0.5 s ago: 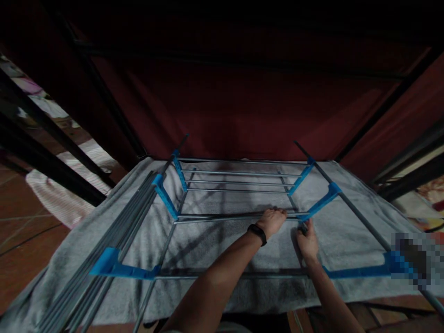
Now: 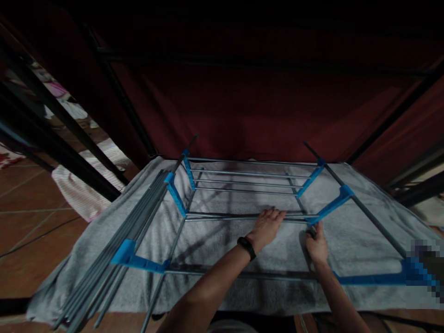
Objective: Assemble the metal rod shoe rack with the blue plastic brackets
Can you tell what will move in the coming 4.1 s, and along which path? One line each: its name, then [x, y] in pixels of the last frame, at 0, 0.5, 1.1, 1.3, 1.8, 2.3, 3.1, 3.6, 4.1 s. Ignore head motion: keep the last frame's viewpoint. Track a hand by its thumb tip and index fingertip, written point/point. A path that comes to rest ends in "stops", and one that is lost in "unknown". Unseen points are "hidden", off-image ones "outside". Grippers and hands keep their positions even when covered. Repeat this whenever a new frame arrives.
left hand: [277, 224]/[285, 214] [194, 228]/[195, 223] [179, 220]/[176, 210] [183, 214]/[178, 204] [185, 205]/[181, 200] [170, 211]/[170, 207] [163, 200]/[181, 203] [166, 197]/[180, 202] [162, 200]/[180, 203]

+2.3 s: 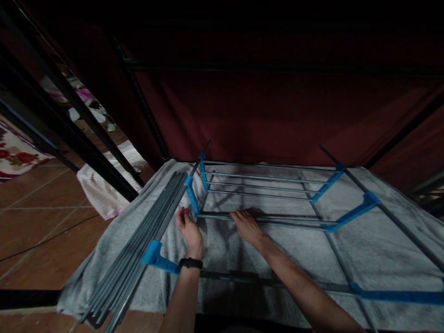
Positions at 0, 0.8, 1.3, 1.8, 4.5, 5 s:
left hand: [187, 212]/[186, 209] [180, 202]/[196, 205] [182, 199]/[195, 204] [179, 201]/[195, 205] [197, 215]/[197, 211] [203, 216]/[200, 220]
right hand: [239, 222]/[230, 219] [235, 220]/[227, 220] [228, 218]/[224, 216] [209, 216]/[199, 211] [255, 225]/[247, 218] [333, 240]/[337, 229]

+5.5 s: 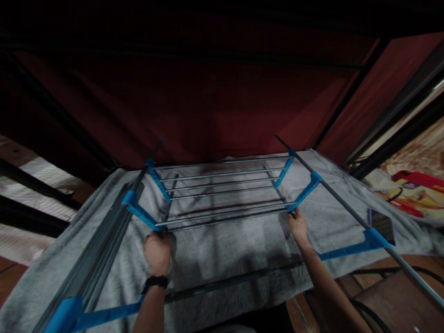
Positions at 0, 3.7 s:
left hand: [164, 232]/[163, 238] [247, 192]/[251, 190]
right hand: [290, 216]/[289, 207] [278, 190]/[272, 183]

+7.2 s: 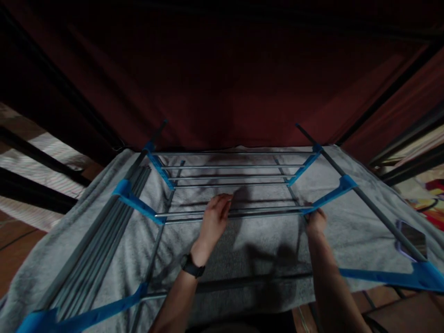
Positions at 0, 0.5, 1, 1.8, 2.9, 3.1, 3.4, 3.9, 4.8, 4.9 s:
metal shoe rack frame with blue brackets: [234, 210] [233, 206] [238, 208] [239, 202] [236, 202] [240, 199] stops
thin metal rod: [234, 216] [234, 216] [235, 214] [236, 209] [235, 209] [239, 206] stops
left hand: [229, 204]/[234, 198] [160, 227]/[152, 224] [166, 217]/[165, 221] [165, 210]/[167, 217] [163, 215]/[163, 215] [166, 210]/[166, 210] [171, 211]/[172, 212] [170, 209]/[167, 213] [173, 220]/[159, 212] [171, 223]/[160, 214]
right hand: [309, 206]/[310, 207] [304, 214]/[302, 209] [309, 204]/[304, 209] [307, 200]/[302, 205] unknown

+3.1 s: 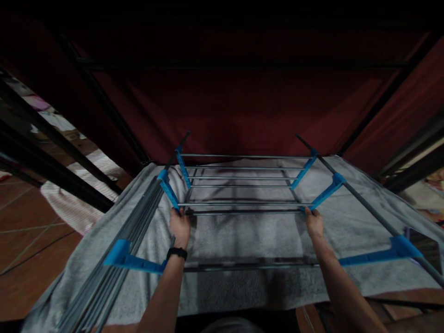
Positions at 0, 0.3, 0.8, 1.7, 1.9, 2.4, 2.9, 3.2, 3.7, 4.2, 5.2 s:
left hand: [181, 212]/[181, 212] [185, 213]/[186, 214] [184, 211]/[182, 215] [186, 221]/[175, 214] [185, 223]/[176, 215] [185, 224]/[178, 215] [185, 224]/[178, 215] [185, 225]/[179, 215] [186, 223]/[179, 215] [186, 208]/[183, 207] [182, 208]/[183, 208]

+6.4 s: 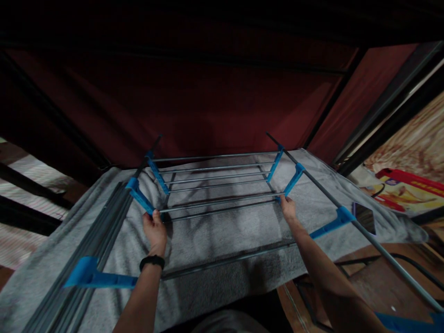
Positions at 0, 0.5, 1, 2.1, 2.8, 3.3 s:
left hand: [156, 212]/[157, 218] [157, 212]/[158, 216] [157, 211]/[157, 216] [156, 213]/[159, 215] [157, 214]/[155, 217] [176, 222]/[176, 218]

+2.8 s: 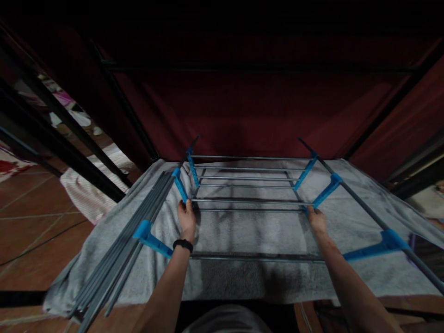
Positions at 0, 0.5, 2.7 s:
left hand: [189, 201]/[187, 203] [203, 210]/[203, 207] unknown

